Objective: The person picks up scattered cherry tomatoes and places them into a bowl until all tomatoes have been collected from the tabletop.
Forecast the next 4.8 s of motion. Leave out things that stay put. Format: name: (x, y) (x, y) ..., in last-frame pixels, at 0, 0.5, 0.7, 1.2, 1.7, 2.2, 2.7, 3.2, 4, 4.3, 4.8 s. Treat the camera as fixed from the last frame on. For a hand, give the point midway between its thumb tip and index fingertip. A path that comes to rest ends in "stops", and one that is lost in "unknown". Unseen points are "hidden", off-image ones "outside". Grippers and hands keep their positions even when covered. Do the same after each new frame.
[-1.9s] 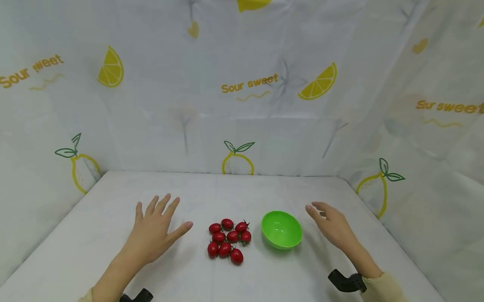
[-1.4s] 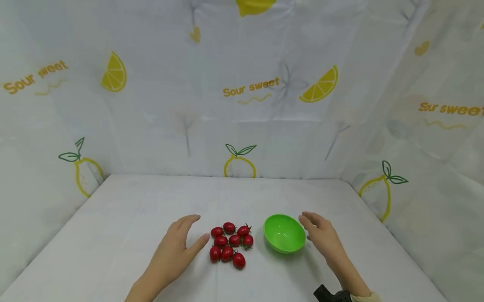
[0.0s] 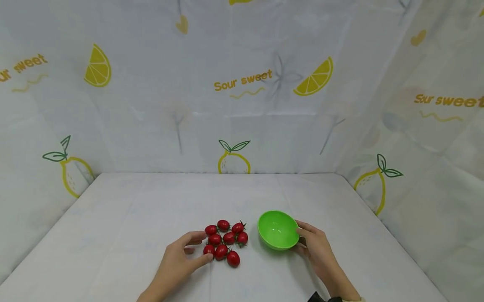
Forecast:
red cherry tomato: (209, 251) (209, 251) (209, 251) (209, 251) (208, 252) (207, 251) (206, 247) (209, 242) (254, 220) (264, 223) (273, 235)
left hand: (215, 245) (215, 247) (216, 248) (216, 249) (217, 250) (216, 249) (214, 246) (218, 239) (262, 220) (273, 223) (277, 225)

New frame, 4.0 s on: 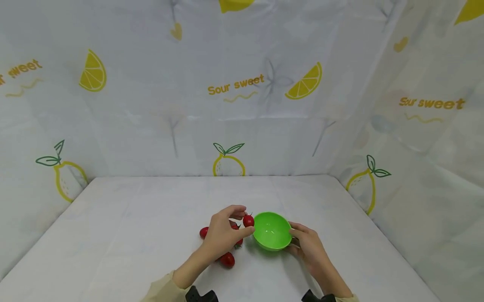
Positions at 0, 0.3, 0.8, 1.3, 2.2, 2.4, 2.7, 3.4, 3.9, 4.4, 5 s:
red cherry tomato: (248, 221) (259, 224) (268, 235) (266, 240) stops
red cherry tomato: (228, 260) (228, 260) (228, 260) (228, 260) (228, 260) (228, 260) (228, 260) (228, 260) (228, 260) (227, 253) (224, 248)
left hand: (256, 220) (267, 222) (271, 224) (239, 221) (229, 243) (231, 247) (234, 251) (236, 255) (237, 259) (234, 254) (231, 248)

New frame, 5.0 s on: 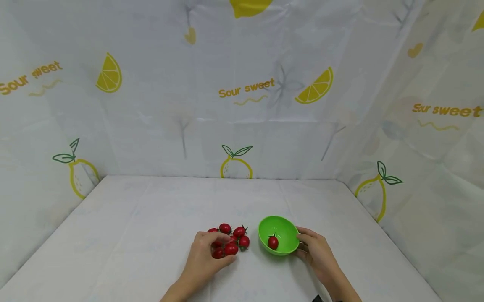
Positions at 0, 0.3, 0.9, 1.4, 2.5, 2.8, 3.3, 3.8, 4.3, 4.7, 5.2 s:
red cherry tomato: (231, 249) (230, 247) (229, 243) (228, 242) (258, 226) (266, 229) (267, 230) (271, 237) stops
left hand: (238, 250) (237, 249) (236, 245) (234, 243) (266, 227) (274, 229) (276, 231) (269, 227) (234, 236) (226, 246) (225, 251)

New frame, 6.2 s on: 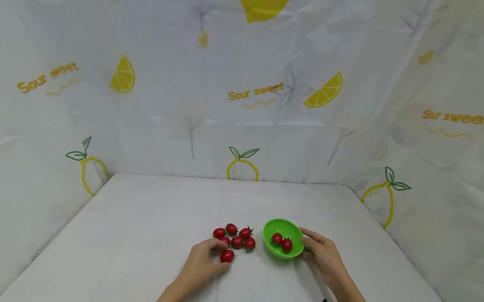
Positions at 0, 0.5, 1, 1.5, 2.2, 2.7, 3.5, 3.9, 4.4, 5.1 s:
red cherry tomato: (227, 257) (230, 260) (229, 256) (224, 253) (222, 251) (231, 244) (268, 228) (273, 228) (277, 248) (277, 248)
left hand: (236, 258) (241, 264) (239, 259) (234, 255) (231, 252) (240, 245) (278, 231) (283, 231) (279, 230) (237, 229)

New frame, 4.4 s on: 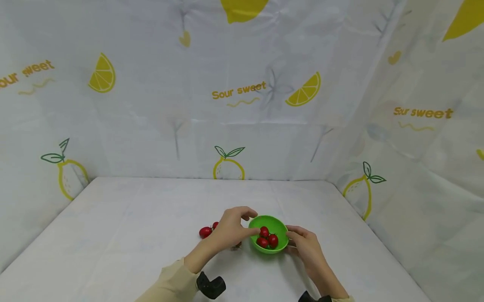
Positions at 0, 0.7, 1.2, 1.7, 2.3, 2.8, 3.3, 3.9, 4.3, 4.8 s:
red cherry tomato: (205, 232) (205, 232) (205, 232) (208, 230) (207, 227) (206, 223) stops
left hand: (264, 224) (223, 226) (216, 238) (216, 238) (217, 241) (219, 245) (219, 244) (219, 244) (220, 243) (220, 235)

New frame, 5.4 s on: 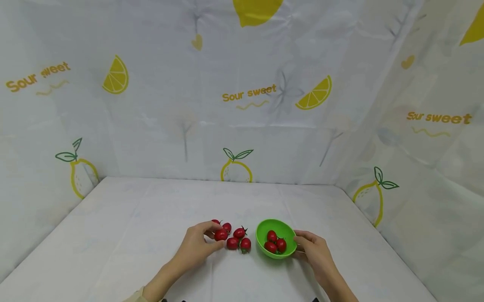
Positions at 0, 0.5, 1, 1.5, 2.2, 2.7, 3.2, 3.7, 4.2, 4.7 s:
red cherry tomato: (221, 236) (235, 230) (261, 231) (263, 238) stops
left hand: (230, 238) (245, 233) (271, 235) (275, 237) (263, 235) (246, 231) (221, 221) (218, 219) (218, 220) (220, 224)

